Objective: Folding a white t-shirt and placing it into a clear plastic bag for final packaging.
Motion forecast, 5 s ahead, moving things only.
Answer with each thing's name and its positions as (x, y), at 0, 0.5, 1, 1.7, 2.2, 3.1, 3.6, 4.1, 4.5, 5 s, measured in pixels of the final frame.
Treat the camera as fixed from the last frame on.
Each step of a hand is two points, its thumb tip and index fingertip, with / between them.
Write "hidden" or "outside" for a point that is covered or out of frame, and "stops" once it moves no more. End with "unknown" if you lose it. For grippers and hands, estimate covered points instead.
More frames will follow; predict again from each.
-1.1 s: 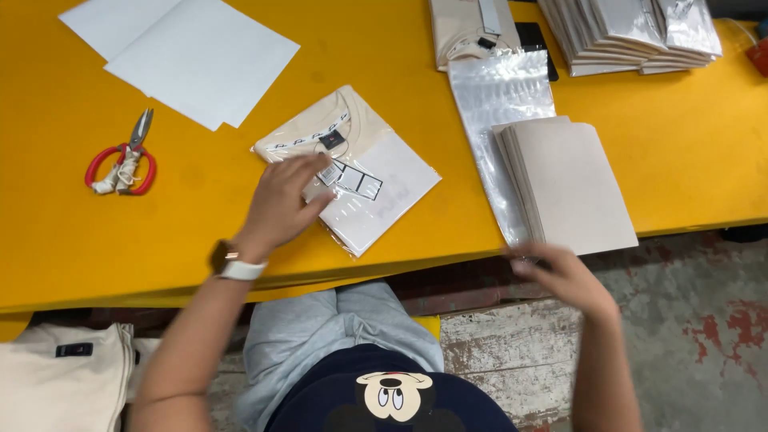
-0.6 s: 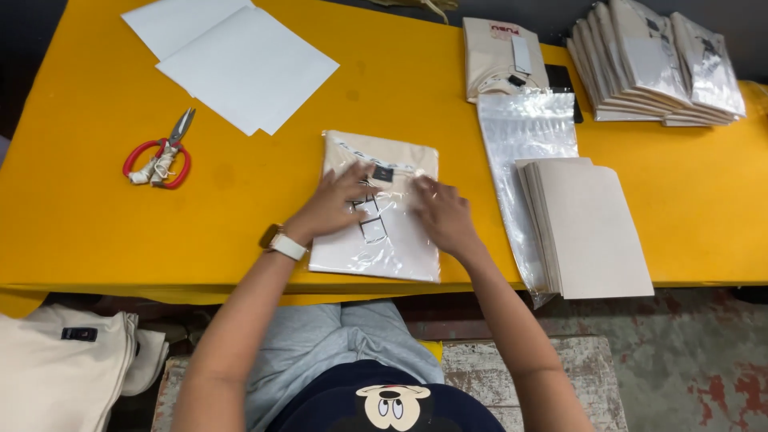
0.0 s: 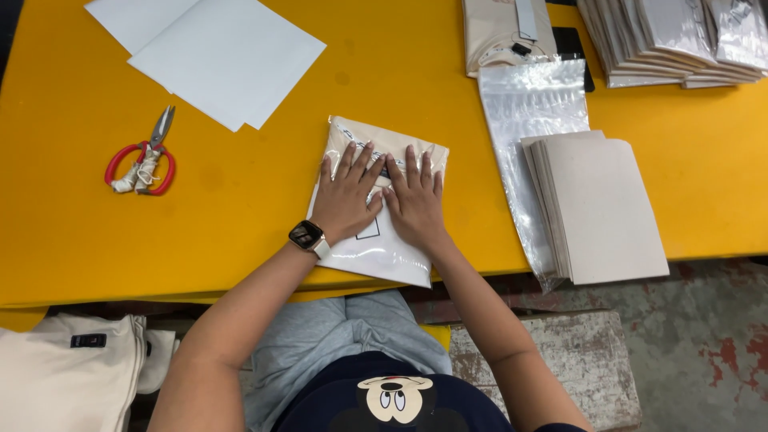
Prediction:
folded t-shirt in clear plastic bag: (380, 202) (382, 204) (504, 185) (699, 139) stops
white paper sheets: (212, 55) (212, 55) (212, 55) (212, 55) (212, 55) (231, 53) (211, 36) (182, 32) (205, 47) (189, 50)
left hand: (379, 194)/(384, 159) (389, 246)/(387, 202) (399, 179)/(393, 149) (401, 175)/(395, 151) (390, 174)/(389, 159) (143, 4)/outside outside (70, 14)/(35, 3) (204, 25)/outside (154, 20)/outside
right hand: (386, 186)/(388, 157) (453, 281)/(435, 293) (588, 205)/(583, 188) (674, 193)/(676, 198) (627, 214)/(651, 212) (457, 248)/(456, 235) (468, 253)/(467, 237) stops

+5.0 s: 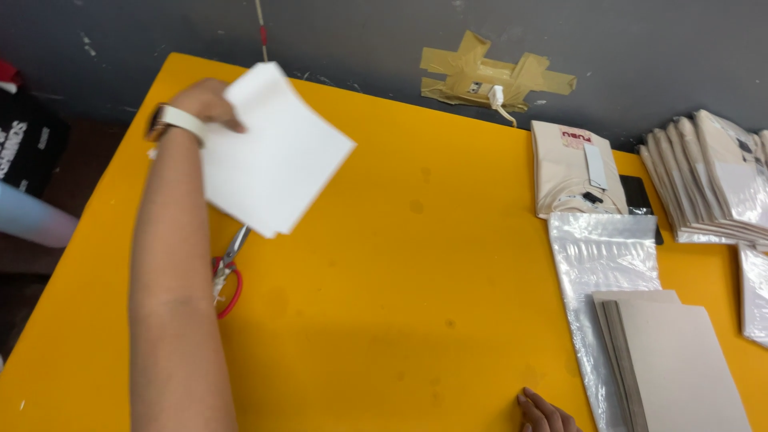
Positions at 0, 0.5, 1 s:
white paper sheets: (266, 154) (242, 152) (216, 104)
left hand: (244, 132)/(232, 110) (215, 136)/(184, 116) (195, 98)/(157, 72)

